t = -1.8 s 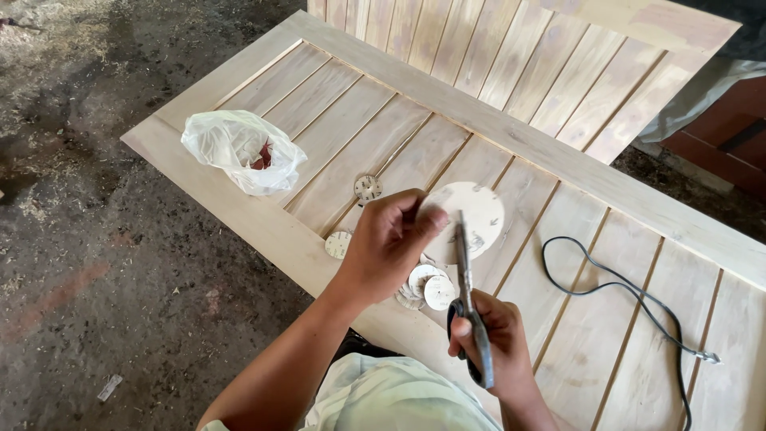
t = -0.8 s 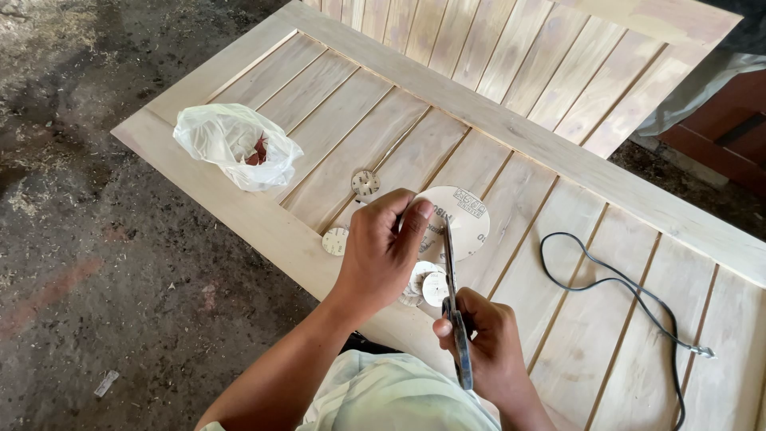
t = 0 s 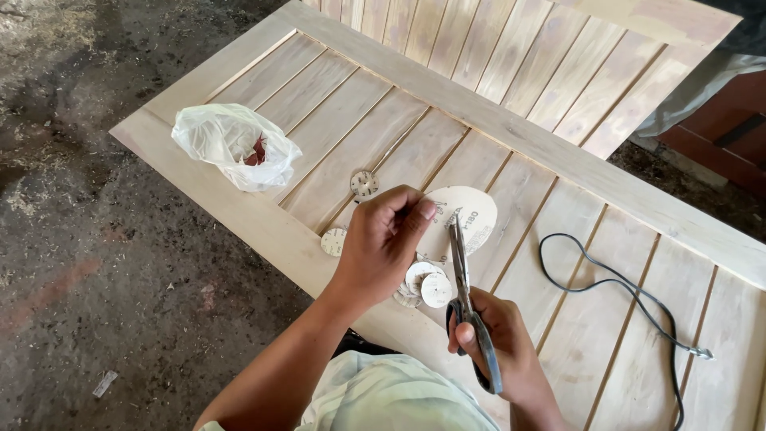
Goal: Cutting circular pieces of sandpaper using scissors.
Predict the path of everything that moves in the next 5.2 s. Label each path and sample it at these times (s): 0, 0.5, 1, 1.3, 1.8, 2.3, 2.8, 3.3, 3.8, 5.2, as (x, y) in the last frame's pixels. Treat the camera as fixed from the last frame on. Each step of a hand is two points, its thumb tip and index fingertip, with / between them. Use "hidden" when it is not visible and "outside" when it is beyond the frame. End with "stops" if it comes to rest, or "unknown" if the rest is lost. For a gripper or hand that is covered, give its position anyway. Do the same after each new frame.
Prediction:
black-handled scissors: (466, 309) (460, 312) (471, 310) (466, 314) (464, 317) (474, 334) (522, 351) (579, 368) (503, 329) (525, 316)
P180 sandpaper disc: (456, 223) (453, 224) (461, 218) (454, 230) (455, 229) (409, 189) (436, 229) (440, 284) stops
P100 sandpaper disc: (335, 242) (335, 242) (335, 242) (335, 242) (335, 242) (335, 242) (335, 242) (345, 246) (388, 234) (501, 229)
left hand: (433, 206)/(428, 225) (431, 203)/(424, 220) (439, 234)/(431, 243) (431, 214)/(401, 235) (428, 215)/(409, 242) (393, 190)/(399, 205) (425, 236)/(417, 227) (352, 261)/(322, 238) (381, 239)/(381, 233) (439, 229)/(468, 208)
right hand: (465, 327)/(455, 331) (448, 330)/(454, 340) (478, 335)/(453, 333) (459, 339)/(458, 340) (445, 335)/(455, 340) (479, 362)/(468, 357) (533, 376)/(506, 358) (582, 371)/(566, 385) (498, 345)/(498, 345) (524, 338)/(507, 341)

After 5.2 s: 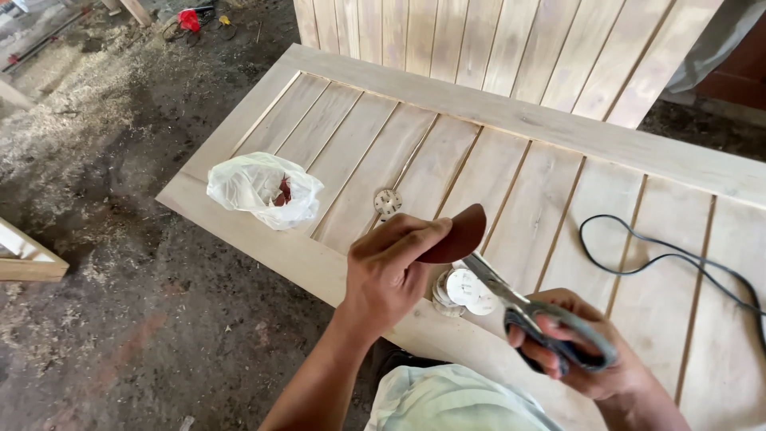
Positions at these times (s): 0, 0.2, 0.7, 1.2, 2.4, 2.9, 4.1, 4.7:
black-handled scissors: (524, 311) (498, 299) (489, 304) (476, 319) (471, 335) (467, 316) (468, 334) (459, 313)
P100 sandpaper disc: (452, 236) (440, 233) (430, 243) (442, 248) (409, 242) (435, 249) (368, 222) (418, 241)
left hand: (423, 244)/(440, 220) (414, 243)/(434, 217) (405, 253)/(423, 229) (418, 259)/(436, 235) (399, 233)/(399, 226) (421, 235)/(422, 219) (379, 220)/(360, 210) (409, 227)/(403, 247)
right hand: (526, 332)/(512, 338) (505, 337)/(512, 324) (494, 327)/(504, 316) (489, 326)/(493, 324) (475, 349)/(486, 334) (480, 331)/(461, 351) (462, 359)/(475, 365) (471, 322)/(454, 358)

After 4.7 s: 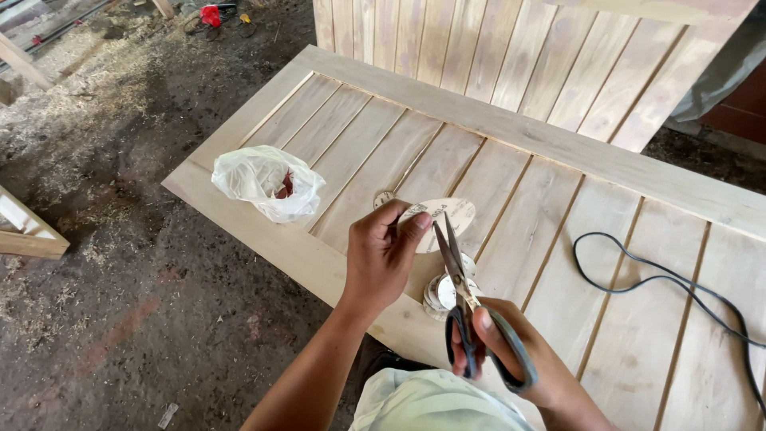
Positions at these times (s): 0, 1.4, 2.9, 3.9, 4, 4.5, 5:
black-handled scissors: (468, 302) (459, 310) (493, 320) (504, 305) (504, 303) (499, 301) (489, 308)
P100 sandpaper disc: (436, 224) (448, 227) (472, 231) (480, 215) (481, 215) (476, 222) (479, 221)
left hand: (426, 213)/(418, 232) (436, 213)/(417, 243) (443, 222)/(442, 231) (459, 218)/(452, 236) (462, 223)/(458, 231) (462, 220)/(460, 226) (465, 218)/(469, 226)
right hand: (480, 311)/(458, 345) (446, 321)/(449, 339) (468, 323)/(503, 348) (533, 317)/(492, 345) (537, 314)/(493, 344) (512, 306)/(486, 343) (469, 316)/(484, 338)

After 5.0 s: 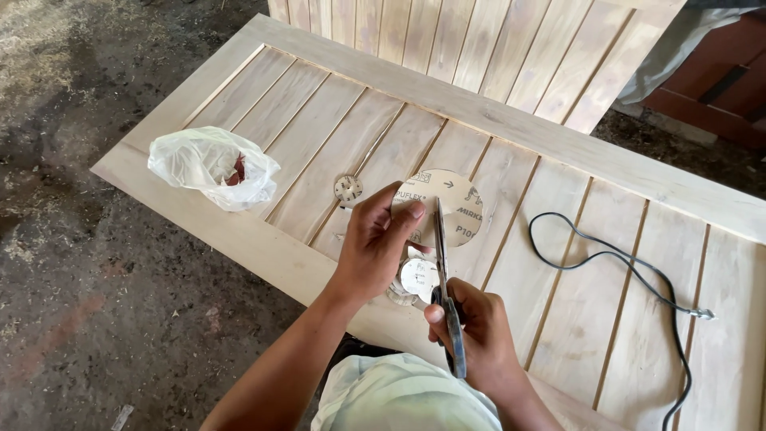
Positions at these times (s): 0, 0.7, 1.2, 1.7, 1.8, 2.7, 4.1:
black-handled scissors: (446, 296) (452, 297) (453, 305) (458, 307) (457, 303) (443, 299) (445, 299)
left hand: (422, 205)/(426, 213) (425, 207)/(416, 230) (417, 201)/(405, 225) (413, 198)/(416, 208) (414, 201)/(416, 210) (418, 199)/(405, 227) (405, 198)/(405, 219)
right hand: (427, 305)/(442, 325) (437, 316)/(445, 321) (435, 325)/(452, 332) (458, 333)/(450, 337) (467, 330)/(447, 338) (424, 311)/(442, 327) (438, 308)/(440, 333)

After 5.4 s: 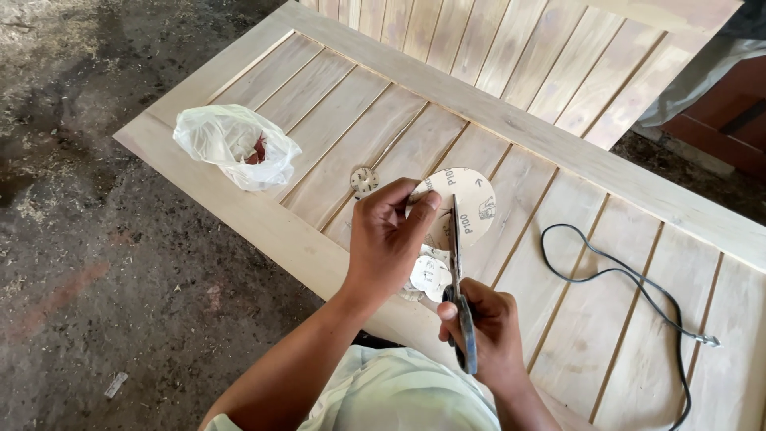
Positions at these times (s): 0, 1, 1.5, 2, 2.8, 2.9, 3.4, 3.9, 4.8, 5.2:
black-handled scissors: (458, 293) (463, 295) (451, 291) (506, 272) (519, 306) (519, 308) (509, 287) stops
P180 sandpaper disc: (426, 273) (426, 273) (426, 273) (426, 273) (426, 273) (426, 273) hidden hidden (433, 258) (437, 261)
P100 sandpaper disc: (452, 208) (448, 209) (447, 204) (405, 172) (436, 281) (436, 281) (429, 276) (421, 266) (406, 255) (406, 255)
round sandpaper disc: (433, 249) (433, 249) (433, 249) (433, 249) (433, 249) (433, 249) (430, 242) (436, 261) (447, 266) (458, 277)
left hand: (435, 197)/(427, 216) (431, 197)/(422, 226) (422, 189)/(410, 221) (383, 180)/(397, 177) (409, 298)/(387, 273) (413, 298)/(387, 273) (423, 292)/(392, 267) (408, 279)/(404, 272) (423, 273)/(423, 259) (422, 267)/(418, 267)
right hand: (438, 302)/(453, 323) (441, 300)/(442, 323) (430, 305)/(445, 322) (504, 283)/(485, 299) (505, 320)/(519, 342) (506, 329)/(525, 346) (438, 280)/(434, 234) (435, 292)/(438, 277) (451, 278)/(446, 253) (467, 272)/(470, 271)

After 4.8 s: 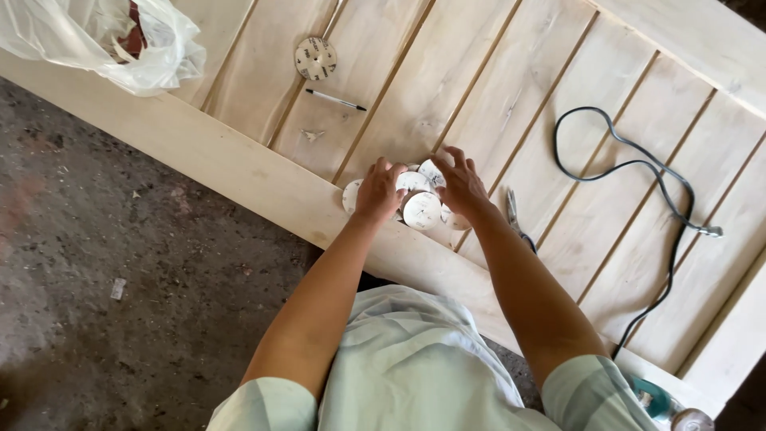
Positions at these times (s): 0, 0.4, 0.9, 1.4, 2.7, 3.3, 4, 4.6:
P180 sandpaper disc: (412, 184) (418, 185) (405, 161) (416, 168) (373, 234) (359, 211) stops
round sandpaper disc: (434, 174) (449, 181) (469, 164) (465, 165) (426, 177) (426, 177) (426, 177) (422, 183)
round sandpaper disc: (421, 211) (421, 211) (421, 211) (421, 211) (439, 223) (468, 218) (479, 208) (487, 204)
left hand: (404, 187)/(403, 170) (402, 178)/(398, 178) (388, 165)/(386, 166) (394, 169)/(394, 170) (363, 222)/(360, 198) (390, 184)/(385, 170) (386, 175)/(384, 175) (363, 182)/(361, 182)
right hand: (440, 191)/(433, 157) (461, 177)/(465, 174) (489, 171)/(489, 168) (485, 173)/(484, 171) (442, 222)/(453, 200) (447, 187)/(458, 166) (473, 196)/(480, 174) (438, 174)/(440, 170)

